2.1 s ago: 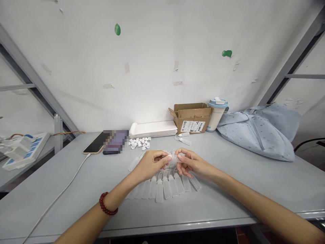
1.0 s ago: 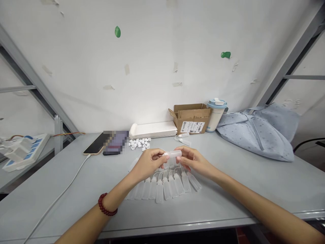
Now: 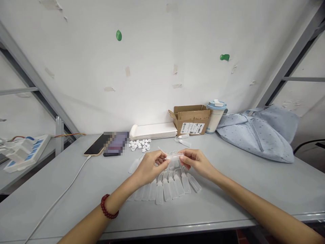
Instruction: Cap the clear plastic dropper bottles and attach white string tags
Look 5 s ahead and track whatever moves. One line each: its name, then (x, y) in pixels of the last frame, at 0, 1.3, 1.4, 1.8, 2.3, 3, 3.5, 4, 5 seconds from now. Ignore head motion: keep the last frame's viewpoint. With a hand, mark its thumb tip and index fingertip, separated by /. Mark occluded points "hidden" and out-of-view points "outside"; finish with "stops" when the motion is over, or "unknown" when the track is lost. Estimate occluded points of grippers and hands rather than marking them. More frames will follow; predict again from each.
clear dropper bottle with white cap: (174, 157) (174, 158) (174, 159) (176, 160) (175, 161) (176, 163) (178, 153) (179, 147) (178, 150)
left hand: (170, 162)/(169, 162) (171, 163)/(169, 165) (171, 163)/(170, 165) (171, 165)/(172, 165) (173, 160)/(169, 172) (175, 166)/(171, 173) (163, 154)/(163, 158) unknown
right hand: (179, 156)/(177, 160) (178, 157)/(178, 163) (177, 156)/(181, 164) (179, 153)/(189, 163) (178, 155)/(177, 163) (178, 154)/(181, 163) (181, 149)/(181, 153) (184, 147)/(183, 145) (181, 150)/(180, 148)

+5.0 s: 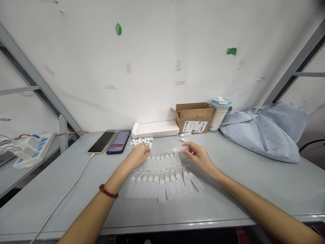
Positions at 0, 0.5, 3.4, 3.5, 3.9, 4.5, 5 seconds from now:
clear dropper bottle with white cap: (180, 149) (183, 147) hidden hidden (189, 140) stops
small white dropper cap: (149, 150) (149, 149) (160, 153) (160, 153) (160, 153) (160, 153) (160, 149)
left hand: (145, 151)/(150, 153) (148, 150)/(153, 148) unknown
right hand: (183, 149)/(182, 147) (187, 148)/(188, 146) (184, 147)/(182, 147) (183, 149)/(181, 148) (179, 156)/(174, 154) (179, 157)/(175, 158) (177, 156)/(177, 160)

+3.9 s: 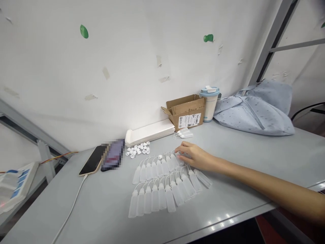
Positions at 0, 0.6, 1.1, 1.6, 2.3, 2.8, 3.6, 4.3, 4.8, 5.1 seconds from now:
clear plastic dropper bottle: (180, 159) (180, 159) (180, 159) (181, 158) (181, 144) (175, 153) (174, 160) (177, 158) stops
small white dropper cap: (160, 157) (160, 157) (160, 152) (149, 150) (159, 156) (164, 155) (166, 157) (169, 158) (169, 160) (168, 161)
right hand: (180, 155)/(175, 154) (180, 156)/(176, 159) (179, 156)/(179, 160) (179, 154)/(178, 156) (183, 147)/(183, 146) (179, 159)/(178, 153) (178, 159)/(178, 157) (180, 154)/(180, 154) (179, 157)/(179, 155) (178, 165)/(177, 158)

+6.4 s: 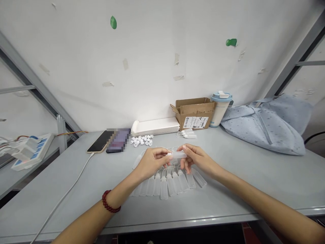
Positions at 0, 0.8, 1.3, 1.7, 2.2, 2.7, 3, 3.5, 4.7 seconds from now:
clear plastic dropper bottle: (179, 155) (177, 152) (177, 155) (178, 153) (177, 155) (177, 156) (183, 141) (188, 140) hidden
small white dropper cap: (170, 155) (169, 154) (170, 155) (170, 155) (170, 157) (170, 156) (178, 141) (183, 140) hidden
left hand: (174, 157)/(174, 157) (172, 152)/(169, 164) (174, 157)/(171, 159) (174, 151)/(172, 165) (176, 159)/(170, 164) (173, 159)/(172, 159) (150, 144)/(155, 143) (147, 145)/(153, 146) (149, 147)/(153, 147)
right hand: (181, 147)/(178, 153) (180, 155)/(178, 152) (181, 152)/(180, 157) (181, 154)/(177, 151) (182, 153)/(183, 159) (181, 151)/(187, 161) (188, 140)/(189, 145) (192, 141)/(190, 138) (189, 144)/(186, 144)

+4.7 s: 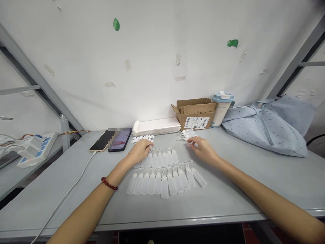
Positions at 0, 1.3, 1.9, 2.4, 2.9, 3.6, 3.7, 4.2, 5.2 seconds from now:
clear plastic dropper bottle: (175, 157) (175, 157) (175, 157) (175, 157) (176, 156) (179, 147) (178, 149) (175, 150) (174, 150)
small white dropper cap: (151, 146) (154, 146) (157, 145) (156, 144) (161, 147) (167, 147) stops
left hand: (150, 146)/(154, 146) (153, 145)/(156, 145) (154, 146)/(158, 146) (156, 145)/(157, 143) (160, 149)/(164, 146) (168, 149)/(169, 146) (169, 150)/(171, 146) (168, 150)/(169, 149) (169, 151)/(169, 151)

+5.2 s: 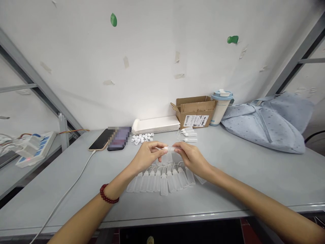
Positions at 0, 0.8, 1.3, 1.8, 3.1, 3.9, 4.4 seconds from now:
left hand: (168, 149)/(169, 149) (168, 150)/(170, 152) (167, 144)/(167, 155) (169, 151)/(169, 151) (169, 149)/(169, 154) (168, 144)/(169, 155) (168, 148)/(169, 157)

